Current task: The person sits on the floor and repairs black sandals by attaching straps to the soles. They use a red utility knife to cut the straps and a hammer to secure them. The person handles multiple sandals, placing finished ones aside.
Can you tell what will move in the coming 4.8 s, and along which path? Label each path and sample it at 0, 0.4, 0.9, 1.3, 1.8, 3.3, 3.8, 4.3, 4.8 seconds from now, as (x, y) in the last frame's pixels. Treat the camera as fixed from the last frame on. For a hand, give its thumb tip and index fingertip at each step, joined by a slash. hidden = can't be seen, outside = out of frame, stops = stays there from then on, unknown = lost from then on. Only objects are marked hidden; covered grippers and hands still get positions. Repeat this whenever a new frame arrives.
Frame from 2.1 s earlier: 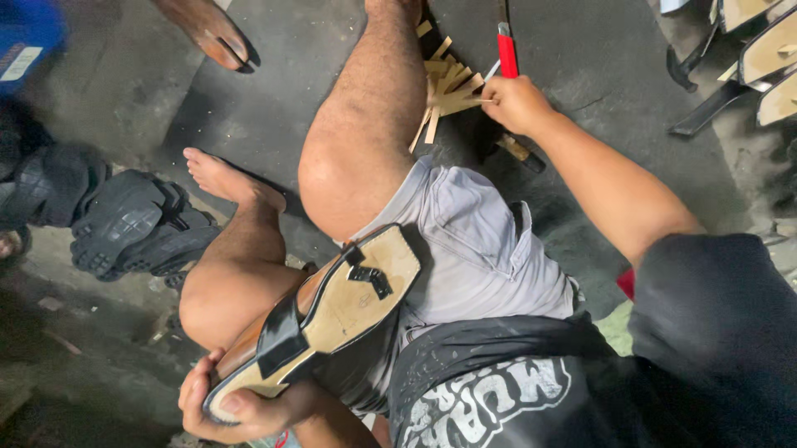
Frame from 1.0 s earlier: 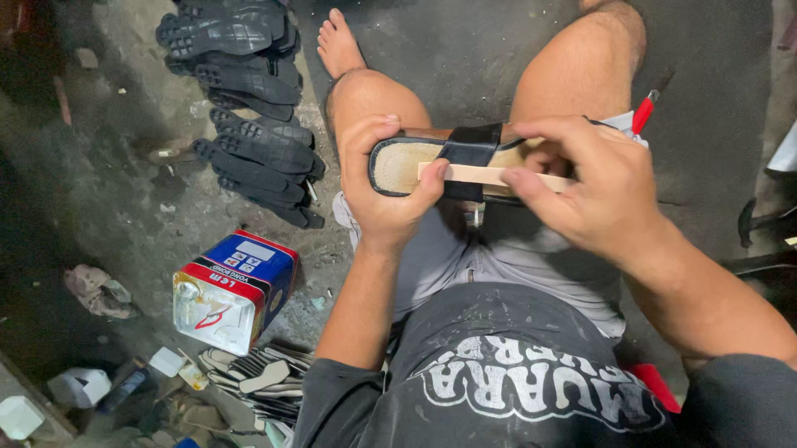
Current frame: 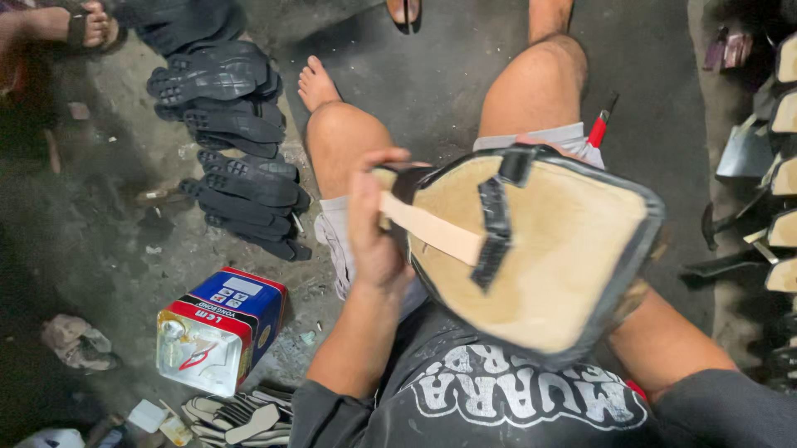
black sandal with gold toe ring: (517, 243) (411, 212) (270, 200) (385, 198) outside hidden hidden hidden hidden
wooden shoe last: (629, 299) (409, 202) (480, 255) (495, 254) (515, 252) (515, 252) (497, 264) (501, 208) (498, 179)
black sandal with gold toe ring: hidden hidden hidden hidden hidden outside (462, 122) (413, 177) (471, 185)
left hand: (375, 181)/(396, 154) (281, 211)/(359, 139) (145, 240)/(180, 162) (245, 156)/(321, 107) (477, 137)/(481, 123) (563, 175)/(569, 120) (443, 193)/(419, 98) (360, 246)/(400, 147) (439, 195)/(468, 169)
right hand: (520, 239)/(544, 186) (473, 255)/(468, 207) (529, 298)/(493, 255) (506, 251)/(468, 224) outside outside (552, 322)/(549, 266) (557, 242)/(555, 202) (537, 239)/(548, 204)

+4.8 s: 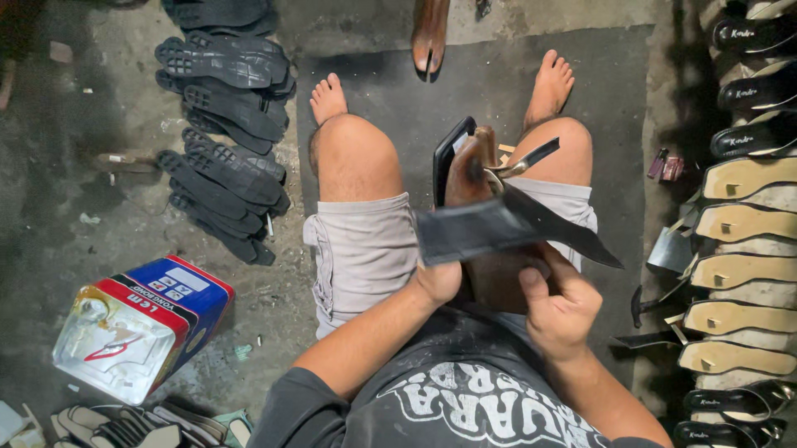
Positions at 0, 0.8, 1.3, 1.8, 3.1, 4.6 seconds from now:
wooden shoe last: (488, 224) (471, 278) (469, 277) (462, 272) (469, 268) (471, 278)
black sandal with gold toe ring: (479, 218) (460, 275) (459, 275) (443, 288) (471, 269) (478, 287)
left hand: (451, 218)/(475, 204) (475, 271)/(502, 261) (486, 243)/(475, 217) (482, 252)/(476, 222) (491, 236)/(480, 204) (459, 303)/(471, 210)
right hand: (528, 277)/(540, 251) (524, 217)/(522, 192) (551, 221)/(531, 198) (536, 257)/(534, 243) (514, 276)/(537, 218) (514, 289)/(517, 300)

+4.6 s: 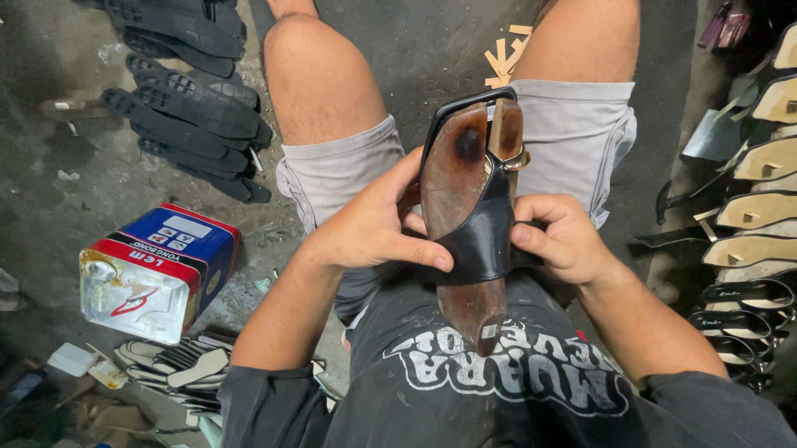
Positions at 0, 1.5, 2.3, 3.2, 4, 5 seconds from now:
wooden shoe last: (471, 218) (576, 232) (613, 326) (519, 243) (438, 207) (435, 207)
black sandal with gold toe ring: (473, 236) (566, 239) (619, 295) (514, 262) (441, 212) (449, 160)
left hand: (447, 265)/(458, 147) (487, 248)/(465, 258) (531, 309)/(524, 283) (449, 242)/(490, 211) (437, 248)/(412, 140) (456, 229)/(437, 128)
right hand: (517, 232)/(521, 242) (586, 201)/(562, 193) (618, 277)/(593, 293) (554, 256)/(551, 254) (504, 225)/(497, 231) (475, 234)/(463, 196)

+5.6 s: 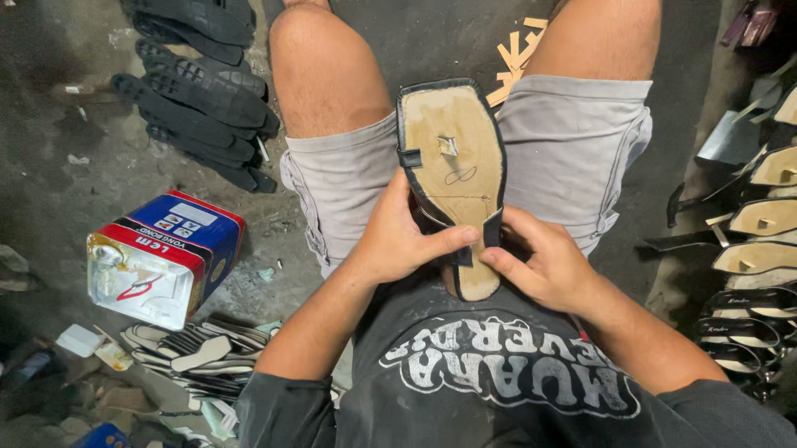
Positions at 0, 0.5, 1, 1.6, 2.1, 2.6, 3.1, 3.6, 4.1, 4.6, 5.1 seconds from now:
wooden shoe last: (430, 224) (502, 227) (502, 228) (482, 218) (482, 204) hidden hidden hidden hidden hidden hidden
black sandal with gold toe ring: (456, 187) (508, 250) (514, 254) (484, 231) (478, 210) (497, 156) (503, 158) (509, 160) (514, 162) (435, 199) (468, 205)
red utility knife: hidden (600, 107) (600, 107) (600, 107) (600, 107) (600, 107) (600, 107) (600, 107) (600, 107) (600, 107) (600, 150)
left hand: (467, 226)/(444, 157) (489, 258)/(476, 203) (501, 283)/(501, 234) (485, 308)/(486, 321) (454, 282)/(455, 283) (480, 123)/(448, 36) (670, 68)/(691, 5) (688, 67)/(709, 19) (516, 115)/(535, 80) (403, 158)/(406, 132) (450, 180)/(454, 165)
right hand: (485, 254)/(479, 209) (524, 276)/(524, 251) (526, 289)/(523, 268) (574, 305)/(586, 217) (575, 273)/(579, 216) (648, 198)/(651, 199) outside unknown

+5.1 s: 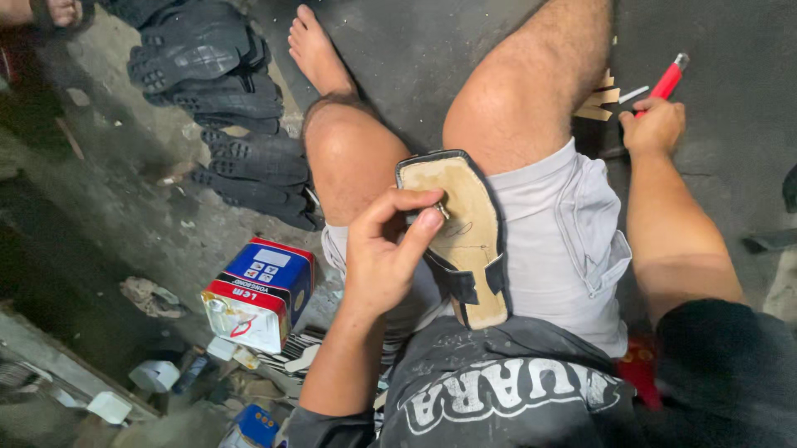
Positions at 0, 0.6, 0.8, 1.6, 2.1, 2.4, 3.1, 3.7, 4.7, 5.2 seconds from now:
black sandal with gold toe ring: (458, 236) (452, 246) (453, 256) (447, 261) (446, 248) (454, 243) (451, 247) stops
red utility knife: (664, 85) (657, 90) (570, 75) (570, 53) (561, 161) (524, 192) (514, 192) (508, 189) (474, 201) (493, 206)
left hand: (435, 217)/(438, 200) (434, 206)/(432, 205) (435, 216)/(435, 211) (437, 232)/(437, 222) (444, 203)/(436, 202) (443, 205)/(442, 200) (438, 208)/(437, 205) (433, 223)/(428, 218) (424, 205)/(422, 206) (421, 210)/(420, 210)
right hand: (627, 104)/(644, 89) (564, 176)/(574, 172) (470, 211)/(496, 195) (461, 209)/(479, 190) (533, 257)/(529, 202) (514, 280)/(498, 239) (501, 270)/(481, 232) (500, 271)/(487, 229) (486, 286)/(464, 238) (500, 283)/(478, 233)

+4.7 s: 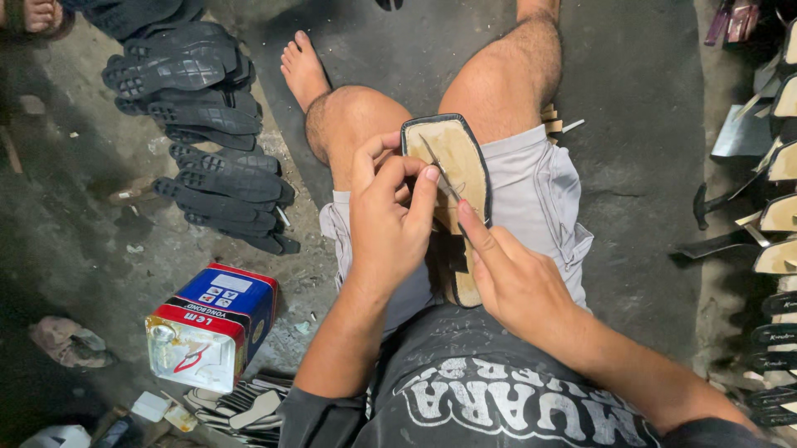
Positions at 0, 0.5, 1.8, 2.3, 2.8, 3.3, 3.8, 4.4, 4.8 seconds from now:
wooden shoe last: hidden hidden hidden hidden hidden (491, 188) (437, 153) (415, 145) (412, 145)
black sandal with gold toe ring: (453, 205) (451, 208) (482, 229) (479, 218) (469, 196) (491, 214) (444, 179) (437, 174) (435, 170)
red utility knife: (461, 203) (476, 207) (547, 145) (539, 149) (683, 133) (627, 178) stops
cobbler's hammer with wooden handle: hidden hidden hidden hidden hidden (591, 187) (621, 146) (677, 249) (578, 215)
left hand: (433, 168)/(430, 172) (430, 174)/(427, 177) (477, 228)/(469, 219) (478, 210)/(460, 226) (468, 162)/(462, 143) (426, 237)/(465, 143) (374, 189)/(332, 143) (371, 174)/(332, 146) (369, 167)/(331, 142)
right hand: (480, 262)/(467, 205) (493, 260)/(478, 204) (498, 203)/(514, 154) (497, 189)/(513, 156) (672, 135)/(662, 129) (582, 193)/(586, 186) (610, 157)/(635, 132) (629, 266)/(670, 250) (607, 268)/(649, 243)

